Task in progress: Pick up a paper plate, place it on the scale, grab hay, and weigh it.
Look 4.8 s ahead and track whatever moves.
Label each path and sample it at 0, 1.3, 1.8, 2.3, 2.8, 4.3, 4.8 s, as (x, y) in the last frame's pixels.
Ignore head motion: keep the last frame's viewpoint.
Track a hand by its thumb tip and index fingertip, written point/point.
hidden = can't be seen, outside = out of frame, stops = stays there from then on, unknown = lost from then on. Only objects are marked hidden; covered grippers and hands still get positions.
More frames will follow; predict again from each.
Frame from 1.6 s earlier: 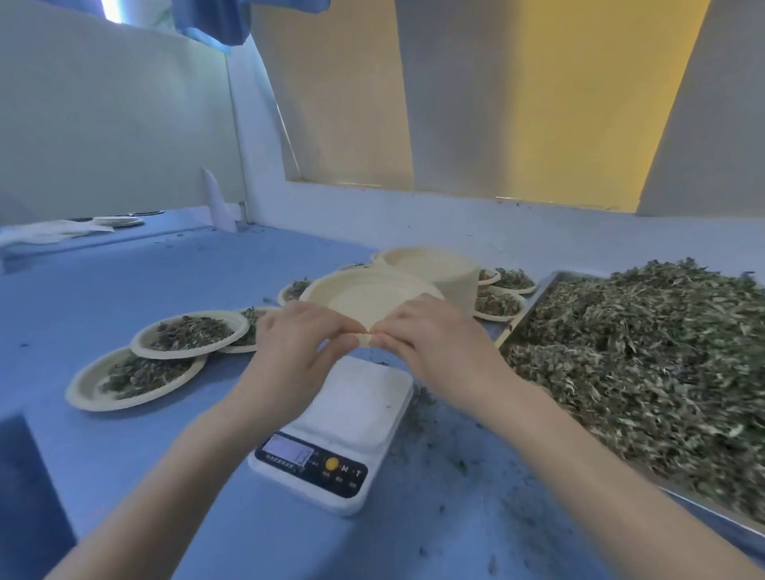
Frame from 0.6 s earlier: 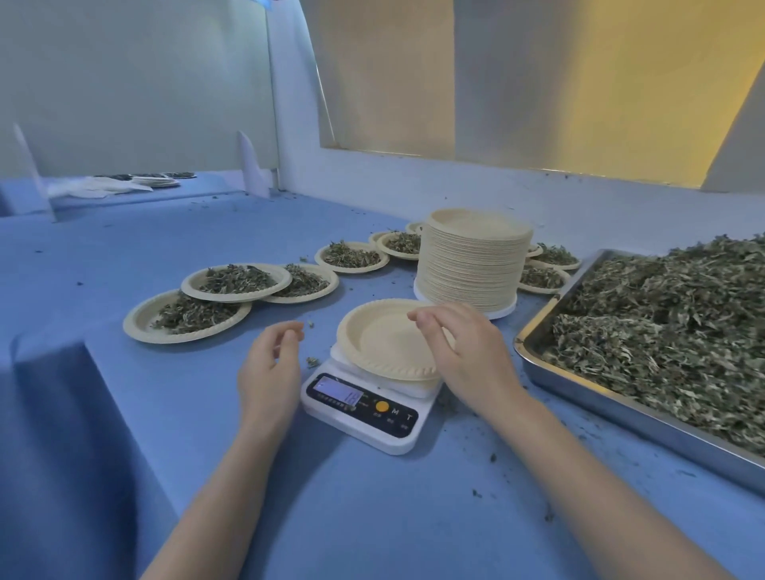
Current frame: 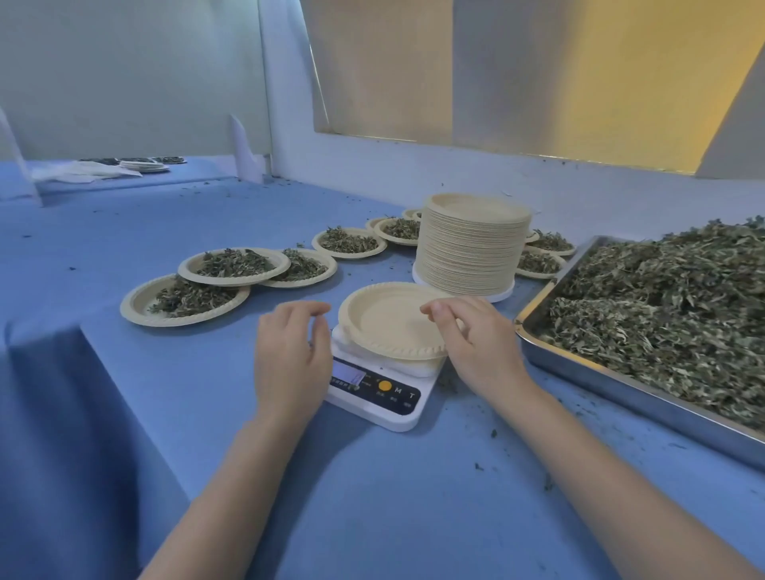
beige paper plate: (397, 319) (397, 319) (397, 319) (397, 319) (397, 319) (392, 305) (337, 235)
handful of dried green hay: hidden (613, 301) (603, 267) (430, 263) (409, 313) (389, 297) (335, 229)
left hand: (314, 317)/(326, 309) (592, 323)/(598, 286) (610, 314)/(591, 254) (436, 298)/(431, 243) (381, 276)/(389, 245) (329, 292)/(339, 295) (298, 243)/(295, 243)
right hand: (436, 301)/(419, 310) (600, 319)/(598, 289) (593, 281)/(583, 246) (419, 269)/(408, 236) (409, 268)/(406, 263) (437, 340)/(435, 264) (380, 243)/(379, 232)

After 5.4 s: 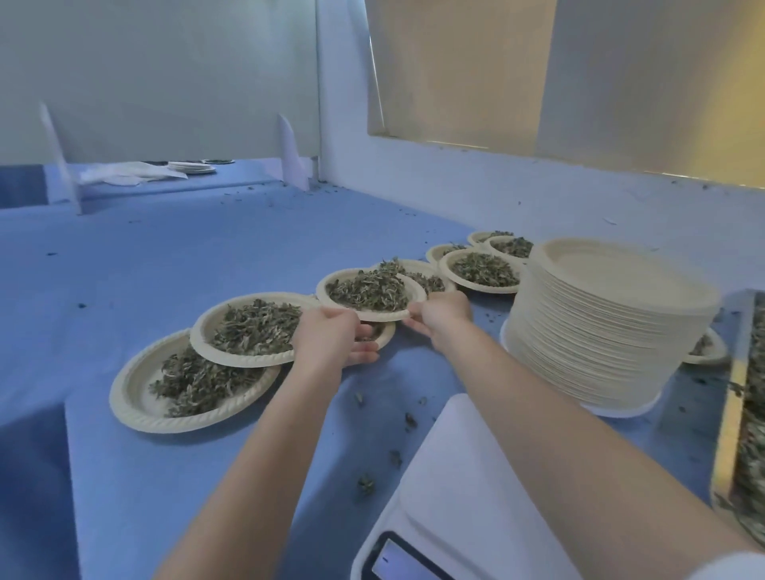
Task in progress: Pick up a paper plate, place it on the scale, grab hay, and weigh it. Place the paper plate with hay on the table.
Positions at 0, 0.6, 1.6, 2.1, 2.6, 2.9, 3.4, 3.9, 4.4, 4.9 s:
beige paper plate: hidden hidden (607, 253) (615, 277) (514, 478) (506, 492) (507, 477) stops
left hand: (349, 323)/(359, 321) (414, 310)/(430, 317) (618, 243)/(617, 258) (671, 327)/(664, 325) outside/(538, 574) (442, 501)/(471, 492) (333, 487)/(366, 483) (332, 495)/(368, 494) (674, 498)/(733, 458) outside
right hand: (404, 314)/(419, 292) (423, 276)/(425, 285) (629, 246)/(656, 289) (675, 323)/(632, 342) outside/(503, 569) (528, 556)/(484, 509) (536, 523)/(508, 482) (495, 579)/(486, 504) (647, 525)/(611, 470) outside

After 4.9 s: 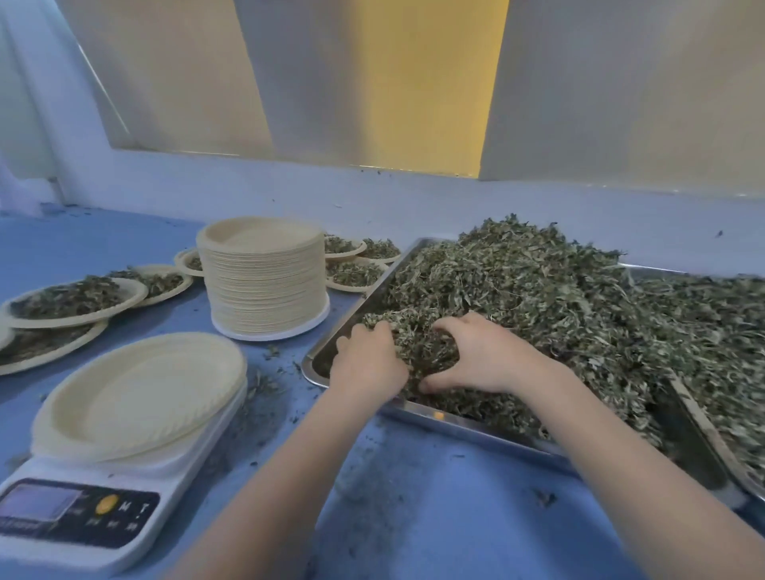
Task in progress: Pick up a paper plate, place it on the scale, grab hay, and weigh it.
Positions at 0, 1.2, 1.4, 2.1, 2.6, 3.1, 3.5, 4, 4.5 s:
handful of dried green hay: (418, 344) (415, 327) (416, 309) (306, 274) (153, 391) stops
left hand: (392, 358)/(386, 331) (417, 365)/(413, 314) (413, 342)/(413, 295) (292, 308)/(310, 277) (127, 373)/(129, 299) (33, 376)/(53, 345) (20, 392)/(33, 365) (38, 388)/(50, 362) (349, 336)/(354, 307)
right hand: (415, 387)/(427, 320) (410, 352)/(402, 313) (416, 324)/(406, 294) (304, 282)/(295, 252) (140, 363)/(150, 328) (122, 342)/(119, 335) (129, 348)/(131, 342) (145, 331)/(146, 323) (363, 330)/(354, 312)

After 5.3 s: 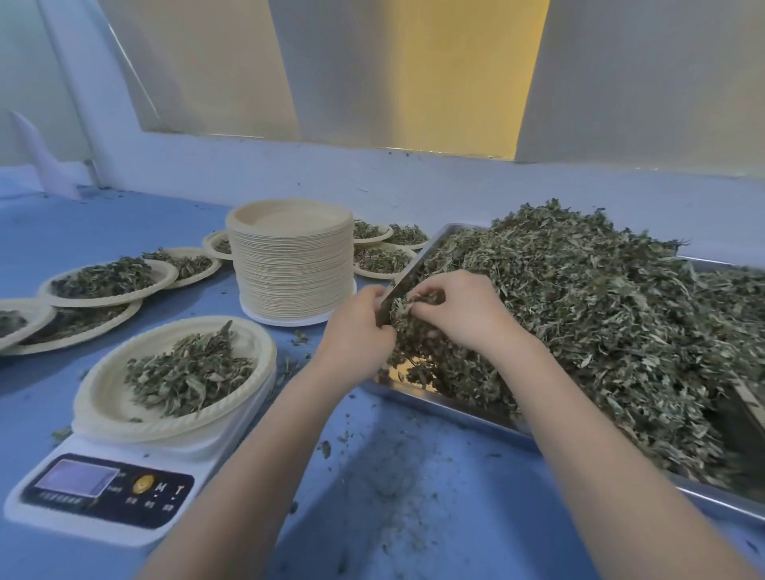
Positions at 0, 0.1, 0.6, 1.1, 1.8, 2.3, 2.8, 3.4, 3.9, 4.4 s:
pinch of dried green hay: (402, 311) (393, 302) (179, 345) hidden hidden hidden hidden hidden hidden hidden
left hand: (385, 323)/(389, 284) (372, 305)/(373, 265) (70, 304)/(118, 286) (109, 322)/(118, 310) (102, 338)/(118, 324) (105, 341)/(125, 328) (278, 305)/(302, 289) (359, 353)/(372, 330) (325, 324)/(336, 285) (81, 352)/(88, 342)
right hand: (413, 303)/(405, 298) (395, 290)/(388, 280) (177, 350)/(162, 310) (193, 319)/(182, 306) (213, 333)/(215, 318) (214, 335)/(219, 319) (286, 315)/(275, 310) (379, 364)/(389, 350) (348, 335)/(354, 326) (154, 435)/(244, 318)

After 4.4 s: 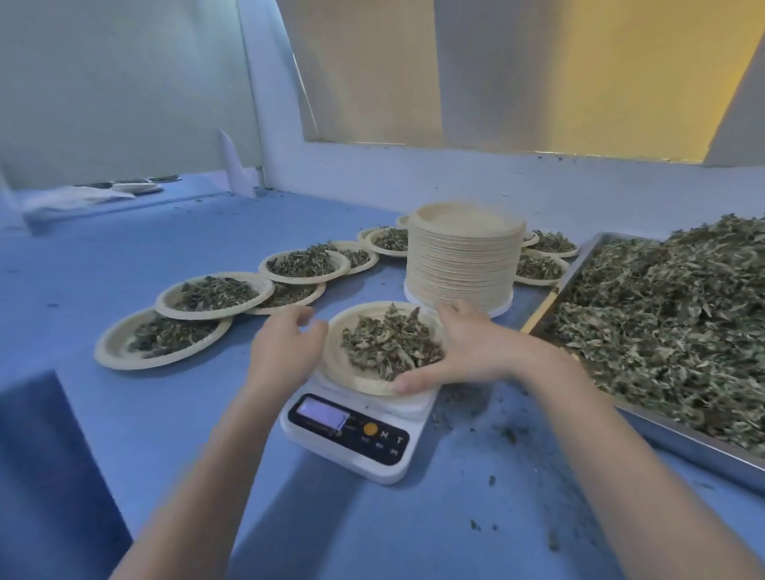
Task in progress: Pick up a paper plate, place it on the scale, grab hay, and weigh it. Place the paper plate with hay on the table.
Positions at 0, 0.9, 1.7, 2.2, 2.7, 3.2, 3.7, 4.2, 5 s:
beige paper plate: (385, 348) (242, 346) (271, 376) (266, 357) stops
beige paper plate: hidden hidden hidden hidden hidden hidden hidden (467, 218) (491, 195)
handful of dried green hay: (390, 343) (253, 341) (285, 371) (279, 355) (268, 352) stops
left hand: (318, 318)/(314, 311) (181, 367)/(196, 381) (209, 407)/(222, 424) (204, 374)/(206, 382) (348, 304)/(354, 286) (578, 347)/(575, 335) (572, 332)/(570, 306) (483, 228)/(482, 234) (488, 208)/(501, 196)
right hand: (394, 391)/(427, 307) (287, 384)/(296, 301) (317, 395)/(311, 321) (314, 387)/(304, 316) (355, 342)/(336, 280) (611, 376)/(594, 316) (583, 362)/(579, 310) (496, 238)/(479, 238) (506, 198)/(491, 205)

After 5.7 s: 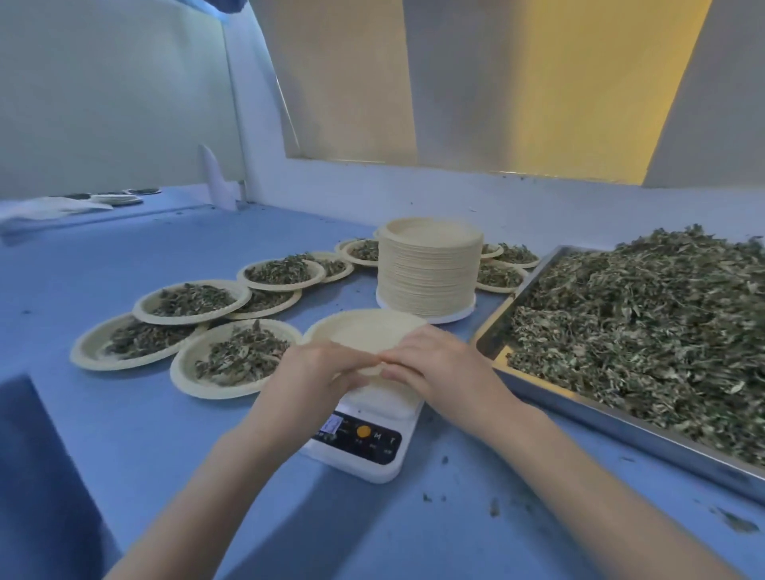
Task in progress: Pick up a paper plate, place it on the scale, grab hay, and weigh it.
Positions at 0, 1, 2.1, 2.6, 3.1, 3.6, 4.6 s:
handful of dried green hay: hidden hidden hidden hidden (556, 356) (571, 331) (374, 349)
left hand: (364, 378)/(383, 359) (268, 357)/(282, 351) (543, 366)/(543, 345) (544, 392)/(522, 353) (544, 387)/(529, 327) (569, 369)/(564, 319) (356, 338)/(359, 292)
right hand: (378, 364)/(369, 347) (406, 348)/(394, 348) (566, 358)/(562, 312) (541, 314)/(522, 296) (570, 383)/(535, 332) (570, 357)/(553, 323) (372, 344)/(359, 286)

